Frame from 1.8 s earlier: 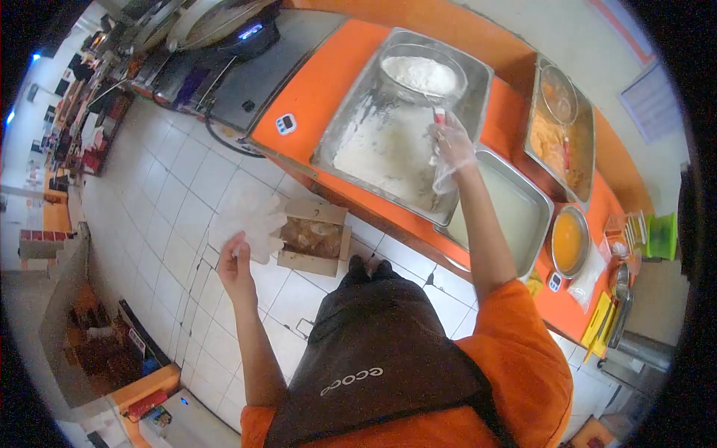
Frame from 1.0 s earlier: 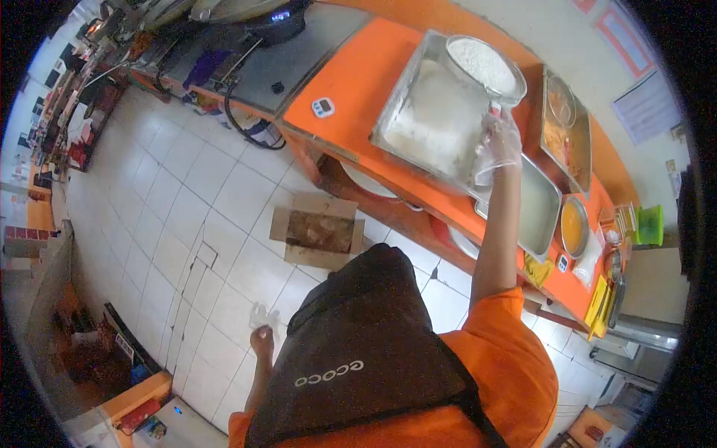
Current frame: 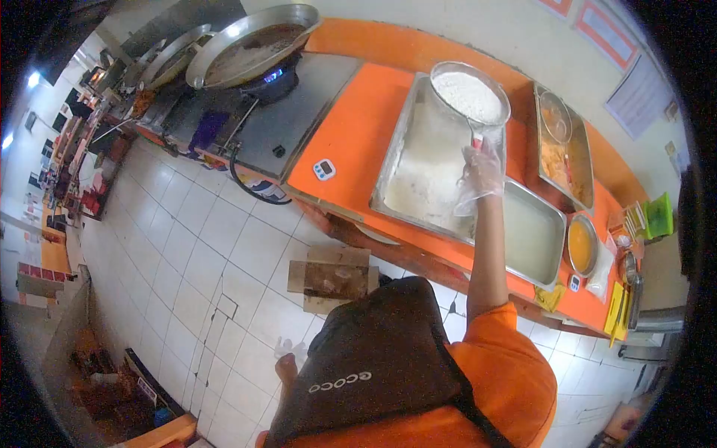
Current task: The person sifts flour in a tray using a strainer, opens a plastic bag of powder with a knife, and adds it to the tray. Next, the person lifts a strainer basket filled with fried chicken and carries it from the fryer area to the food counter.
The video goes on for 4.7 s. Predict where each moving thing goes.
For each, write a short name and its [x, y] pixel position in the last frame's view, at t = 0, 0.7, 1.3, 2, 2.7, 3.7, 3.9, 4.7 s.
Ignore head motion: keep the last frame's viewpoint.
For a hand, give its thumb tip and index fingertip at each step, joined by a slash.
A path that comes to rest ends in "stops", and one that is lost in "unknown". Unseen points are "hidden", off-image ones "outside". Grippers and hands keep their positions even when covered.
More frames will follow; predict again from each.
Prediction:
metal mesh flour strainer with red handle: [469, 95] [482, 86] [481, 94] [477, 93] [483, 104] [483, 114] stops
right hand: [470, 154]/[471, 148] [471, 150]/[478, 136] [477, 142]/[471, 142] [474, 147]/[471, 140] stops

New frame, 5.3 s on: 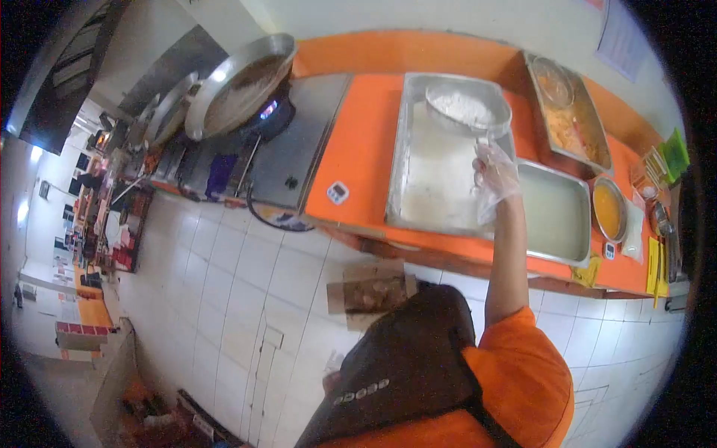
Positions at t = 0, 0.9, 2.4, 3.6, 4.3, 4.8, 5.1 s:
metal mesh flour strainer with red handle: [467, 108] [446, 103] stops
loose clear plastic glove: [334, 363] [341, 360] [375, 350] [383, 351] [383, 355] [379, 356] [377, 357]
left hand: [345, 372]/[342, 370] [349, 369]/[349, 370] [377, 359]/[376, 360] [389, 357]/[388, 356] [393, 362]/[390, 360] [383, 363]/[384, 362] [382, 364]/[382, 363]
right hand: [478, 144]/[475, 149] [495, 129]/[495, 127] [425, 177]/[417, 183] [453, 215]/[448, 216] [470, 205]/[464, 205] [465, 220]/[464, 223] [451, 222]/[448, 218]

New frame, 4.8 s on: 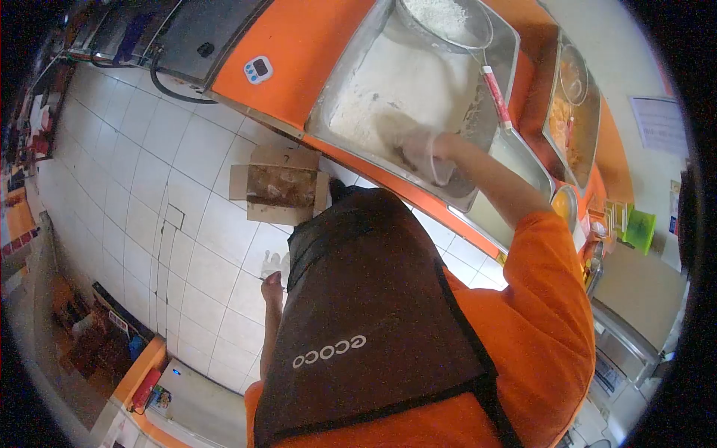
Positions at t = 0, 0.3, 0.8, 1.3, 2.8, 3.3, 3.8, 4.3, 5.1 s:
right hand: [410, 150]/[406, 150] [394, 150]/[391, 142] [372, 106]/[364, 96] [337, 126]/[334, 122] [355, 121]/[347, 116] [357, 114]/[349, 105] [339, 128]/[335, 124] outside/[432, 2] [477, 76]/[479, 70]

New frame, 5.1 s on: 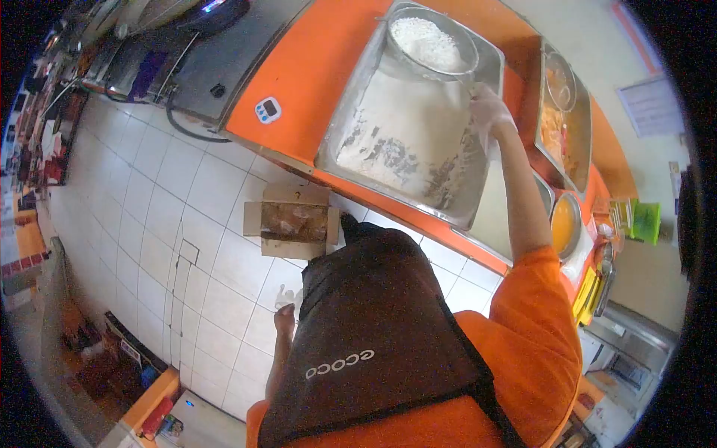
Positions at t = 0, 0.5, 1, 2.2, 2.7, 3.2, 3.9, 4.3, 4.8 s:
metal mesh flour strainer with red handle: [432, 44] [448, 79] [420, 128] [446, 132] [449, 143] [455, 137] [463, 112] [458, 122] [458, 132]
loose clear plastic glove: [287, 298] [260, 300] [258, 333] [252, 331] [251, 337] [253, 334] [253, 333] [251, 330] [252, 339]
left hand: [292, 307]/[292, 305] [261, 314]/[262, 312] [261, 343]/[261, 341] [257, 338]/[258, 338] [257, 350]/[259, 348] [258, 341]/[260, 340] [259, 344]/[260, 344] [258, 339]/[257, 338] [258, 347]/[258, 347]
right hand: [466, 101]/[467, 94] [460, 145]/[451, 138] [444, 185]/[437, 177] [432, 188]/[424, 190] [442, 189]/[434, 189] [448, 184]/[441, 177] [442, 179]/[441, 169] [442, 185]/[431, 180] [450, 177]/[440, 173]

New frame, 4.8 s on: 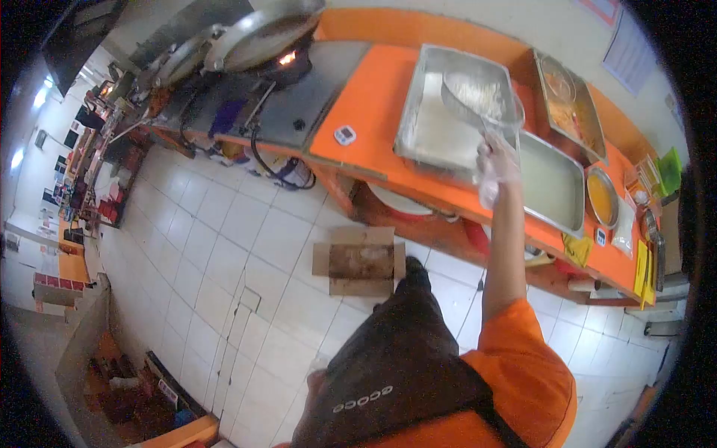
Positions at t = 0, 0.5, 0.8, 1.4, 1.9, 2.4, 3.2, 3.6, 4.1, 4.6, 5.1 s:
metal mesh flour strainer with red handle: [482, 100] [482, 97] [484, 93] [484, 85] [474, 105] [469, 101] [342, 234] [360, 258] [354, 253] [376, 108] [455, 70]
loose clear plastic glove: [319, 363] [319, 360] [320, 362] [321, 363] [325, 365] [326, 366] [335, 385] [343, 411] [331, 389] [337, 337] [312, 215]
left hand: [325, 371]/[324, 371] [325, 370]/[326, 370] [326, 374]/[327, 372] [327, 374]/[328, 374] [332, 380]/[333, 377] [331, 377]/[331, 377] [339, 394]/[339, 394] [348, 415]/[348, 416] [336, 393]/[335, 394] [339, 345]/[339, 345] [318, 208]/[313, 209]
right hand: [487, 131]/[481, 133] [485, 134]/[479, 137] [488, 133]/[480, 137] [485, 134]/[480, 136] [483, 141]/[475, 143] [477, 144]/[471, 147] [376, 266]/[370, 261] [381, 277]/[380, 270] [384, 275]/[378, 268] [429, 169]/[430, 149] [495, 96]/[493, 89]

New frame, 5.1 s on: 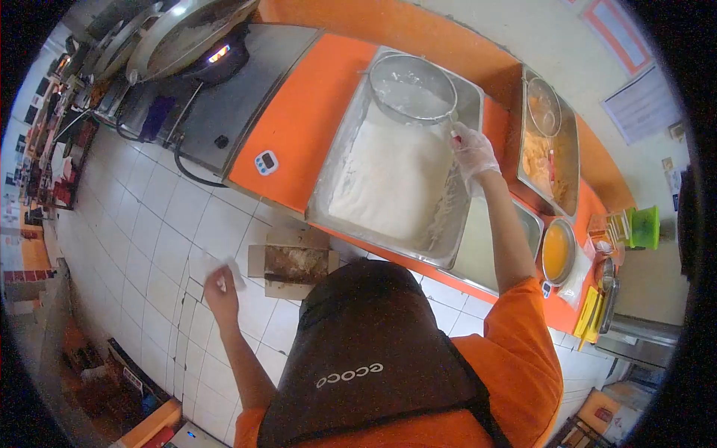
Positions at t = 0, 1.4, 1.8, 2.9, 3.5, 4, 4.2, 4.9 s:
loose clear plastic glove: [224, 272] [433, 100] [424, 92] [420, 88] [417, 94] stops
plastic bag of white powder: [576, 277] [576, 277] [576, 277] [576, 277] [576, 277] [576, 277] [581, 277] [598, 289]
left hand: [227, 271]/[224, 269] [437, 101]/[435, 94] [410, 104]/[403, 99] [430, 57]/[431, 75] [505, 190]/[504, 159] [566, 325]/[570, 319] [576, 317]/[582, 309] [613, 295]/[612, 292]
right hand: [456, 139]/[456, 126] [475, 114]/[474, 113] [482, 137]/[479, 135] [475, 168]/[472, 146] [516, 368]/[513, 363] [572, 309]/[575, 305] [575, 310]/[576, 304] [593, 335]/[599, 331]

